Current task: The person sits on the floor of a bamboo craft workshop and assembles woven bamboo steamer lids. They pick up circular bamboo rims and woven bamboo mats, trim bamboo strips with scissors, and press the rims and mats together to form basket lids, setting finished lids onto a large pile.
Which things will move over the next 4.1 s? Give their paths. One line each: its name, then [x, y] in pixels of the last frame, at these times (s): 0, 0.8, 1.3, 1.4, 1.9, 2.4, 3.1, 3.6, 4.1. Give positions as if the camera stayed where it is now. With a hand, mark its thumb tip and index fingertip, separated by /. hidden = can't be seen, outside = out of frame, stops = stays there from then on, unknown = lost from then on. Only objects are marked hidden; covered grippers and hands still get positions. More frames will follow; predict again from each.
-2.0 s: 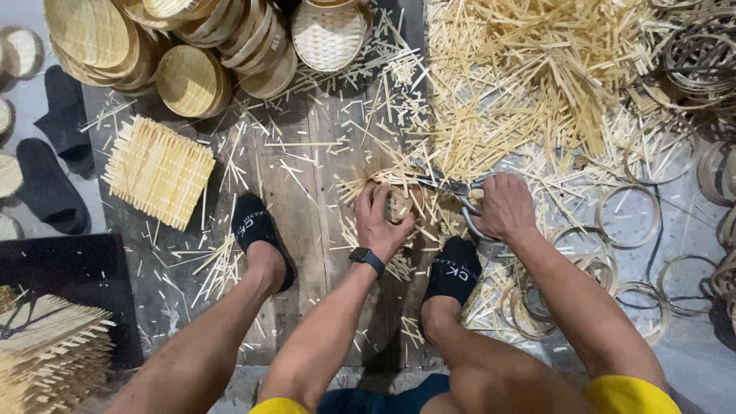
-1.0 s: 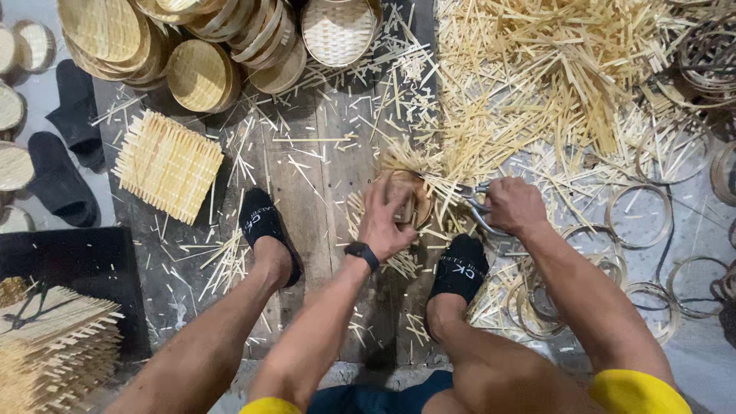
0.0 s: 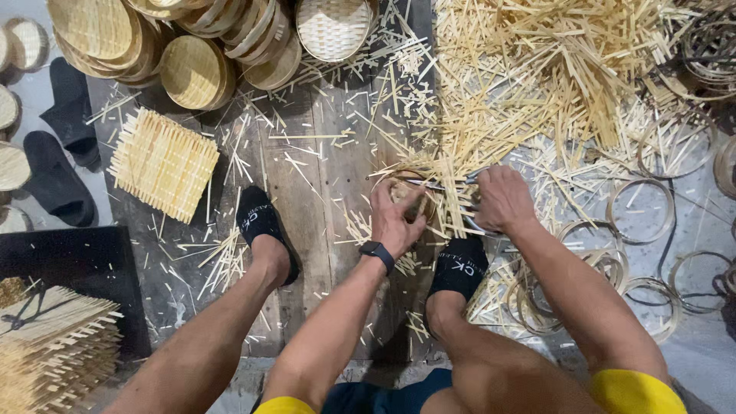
metal scissors: [460, 191] [462, 190] [517, 167] [521, 159] [522, 169] stops
round woven bamboo lid: [403, 200] [404, 197] [402, 199] [401, 200] [412, 224] [399, 219] [404, 206] [397, 196] [213, 91]
wooden press disc with block handle: [404, 197] [412, 197] [402, 206] [405, 214] [411, 232] [402, 218] [425, 211] [422, 206] [457, 221]
left hand: [422, 217]/[423, 186] [418, 222]/[427, 206] [386, 176]/[378, 168] [392, 180]/[388, 171] [398, 194]/[397, 187] [377, 227]/[387, 223] [409, 205]/[404, 196] [392, 180]/[395, 178] [216, 116]/[237, 110]
right hand: [482, 202]/[492, 186] [485, 205]/[499, 184] [511, 189]/[549, 172] [499, 193]/[522, 175] [431, 209]/[434, 203] [425, 221]/[429, 227] [411, 225]/[433, 188] [417, 212]/[427, 196] [462, 216]/[456, 209]

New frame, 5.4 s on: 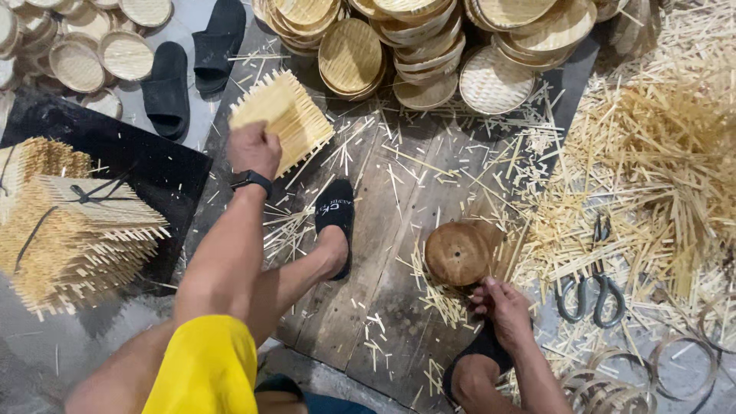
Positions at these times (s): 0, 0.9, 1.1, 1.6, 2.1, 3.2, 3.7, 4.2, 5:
woven bamboo mat: [282, 120] [456, 249] [453, 243] [460, 256] stops
circular bamboo rim: [684, 367] [684, 367] [684, 367] [679, 373] [589, 376] [453, 265] [481, 245] [459, 245] [452, 250]
left hand: [271, 132]/[270, 123] [409, 240]/[403, 229] [389, 235]/[386, 222] [355, 186]/[345, 170] [507, 243]/[509, 245] [424, 177]/[404, 195] [434, 170]/[430, 191] [427, 211]/[425, 209] [424, 224]/[422, 215]
right hand: [493, 281]/[482, 282] [461, 260]/[470, 254] [481, 260]/[495, 253] [634, 361]/[638, 357] [529, 256]/[543, 246] [482, 207]/[468, 232] [512, 221]/[490, 225] [487, 246]/[491, 241] [483, 249]/[489, 248]

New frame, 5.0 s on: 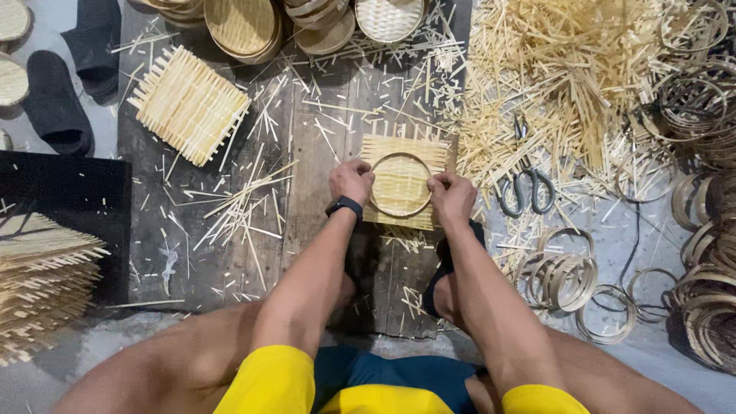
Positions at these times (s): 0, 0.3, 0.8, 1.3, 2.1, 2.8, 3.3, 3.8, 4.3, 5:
metal scissors: [524, 170] [524, 170] [524, 170] [524, 170] [524, 170] [524, 170] [524, 170] [524, 170] [509, 183] [508, 209]
wooden press disc with block handle: hidden hidden hidden hidden hidden [468, 229] [468, 229] [468, 229] [468, 229] [407, 167]
woven bamboo mat: [403, 178] [403, 178] [403, 178] [412, 177] [408, 180] [406, 176] [398, 180] [403, 180] [416, 182] [433, 153]
circular bamboo rim: [400, 185] [408, 185] [411, 187] [408, 189] [397, 191] [391, 188] [380, 190] [386, 185] [399, 180] [412, 166]
left hand: [372, 172]/[368, 165] [378, 168]/[381, 165] [383, 173]/[381, 170] [414, 161]/[415, 157] [401, 160]/[401, 158] [395, 155]/[387, 152] [346, 171]/[344, 171] [371, 161]/[361, 144] [362, 197]/[368, 191] [405, 185]/[410, 153]
right hand: [432, 180]/[437, 178] [441, 179]/[446, 177] [444, 180]/[450, 177] [394, 212]/[393, 223] [383, 216]/[381, 234] [404, 165]/[416, 173] [358, 158]/[373, 166] [402, 130]/[403, 131] [505, 204]/[515, 201] [492, 215]/[493, 212]

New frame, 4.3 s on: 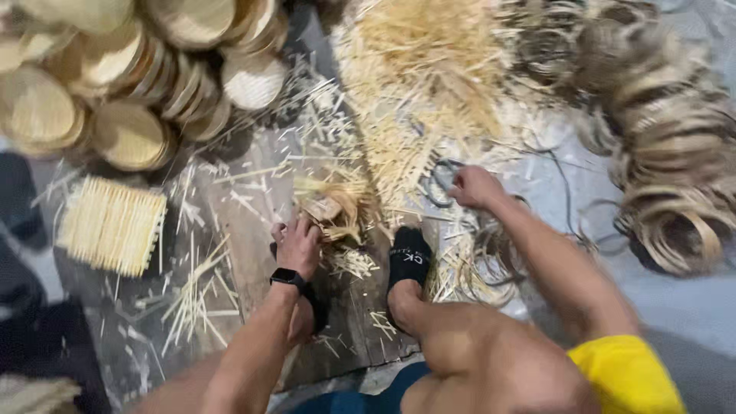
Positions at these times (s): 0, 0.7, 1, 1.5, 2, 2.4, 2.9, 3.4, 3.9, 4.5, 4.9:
metal scissors: [443, 175] [453, 197] [479, 228] [435, 185] [425, 197] [417, 193] [423, 192] [411, 192] [403, 190] [418, 186] [419, 188]
wooden press disc with block handle: [328, 210] [339, 203] [340, 210] [343, 206] [362, 199] stops
woven bamboo mat: [333, 214] [340, 205] [337, 208] [340, 203] [359, 198] [359, 201] [358, 202] stops
circular bamboo rim: [333, 214] [340, 205] [337, 207] [340, 203] [358, 198] [359, 201] [358, 201] stops
left hand: [315, 239]/[318, 232] [350, 214]/[338, 185] [350, 220]/[331, 193] [354, 214]/[327, 190] [374, 214]/[350, 183] [370, 218]/[353, 184] [367, 220]/[354, 186] [349, 219]/[358, 186] [374, 218]/[341, 191] [365, 224]/[350, 185] [361, 222]/[352, 186]
right hand: [446, 195]/[455, 188] [441, 208]/[443, 205] [451, 229]/[469, 237] [424, 196]/[446, 194] [436, 207]/[449, 205] [431, 198]/[439, 188] [432, 200]/[443, 189] [425, 201]/[441, 190] [421, 204]/[436, 185] [431, 200]/[439, 183] [428, 199]/[441, 188]

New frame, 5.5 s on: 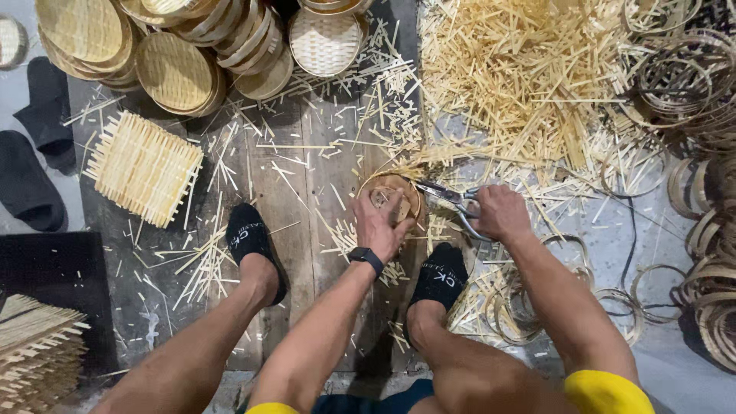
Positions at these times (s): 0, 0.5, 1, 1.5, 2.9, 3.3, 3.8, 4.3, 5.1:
metal scissors: [458, 201] [449, 196] [492, 187] stops
wooden press disc with block handle: [392, 204] [394, 203] [389, 208] [395, 225] [388, 225] [387, 226] [384, 232] [381, 218] [369, 215]
woven bamboo mat: [390, 201] [392, 200] [389, 205] [396, 200] [382, 200] [383, 205] [382, 208] [373, 197] [363, 203]
circular bamboo rim: [390, 201] [392, 200] [389, 205] [396, 200] [382, 200] [383, 205] [382, 208] [373, 197] [363, 203]
left hand: [409, 226]/[402, 191] [401, 226]/[408, 200] [380, 176]/[372, 172] [387, 189]/[389, 183] [368, 204]/[367, 188] [374, 207]/[382, 194] [371, 214]/[374, 187] [368, 201]/[366, 183] [353, 179]/[348, 193]
right hand: [467, 211]/[483, 197] [458, 212]/[481, 195] [485, 209]/[519, 193] [410, 199]/[412, 184] [406, 214]/[405, 195] [398, 207]/[394, 198] [405, 205]/[403, 197] [389, 202]/[395, 185] [363, 209]/[374, 204]

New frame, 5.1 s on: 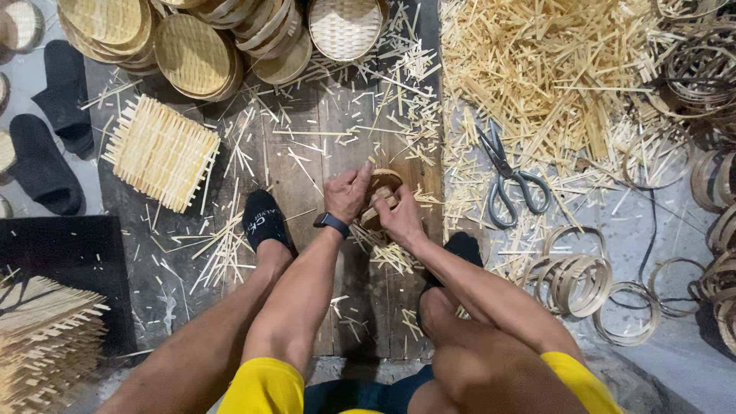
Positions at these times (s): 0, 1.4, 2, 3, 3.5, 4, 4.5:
wooden press disc with block handle: [382, 204] [434, 218] hidden hidden hidden hidden hidden
woven bamboo mat: [379, 191] [198, 62] stops
circular bamboo rim: [379, 191] [198, 62] stops
woven bamboo mat: [162, 152] [162, 152] [163, 154] [356, 180] [372, 193] [371, 197] [355, 194]
left hand: [368, 167]/[362, 182] [361, 175]/[370, 190] [246, 172]/[198, 146] [350, 207]/[356, 205] [354, 201]/[347, 194] [342, 211]/[337, 204] [312, 200]/[297, 187]
right hand: [377, 197]/[387, 193] [448, 206]/[440, 201] [430, 218]/[426, 221] [438, 191]/[422, 197] [407, 201]/[410, 196] [395, 204]/[402, 199] [549, 240]/[565, 245]

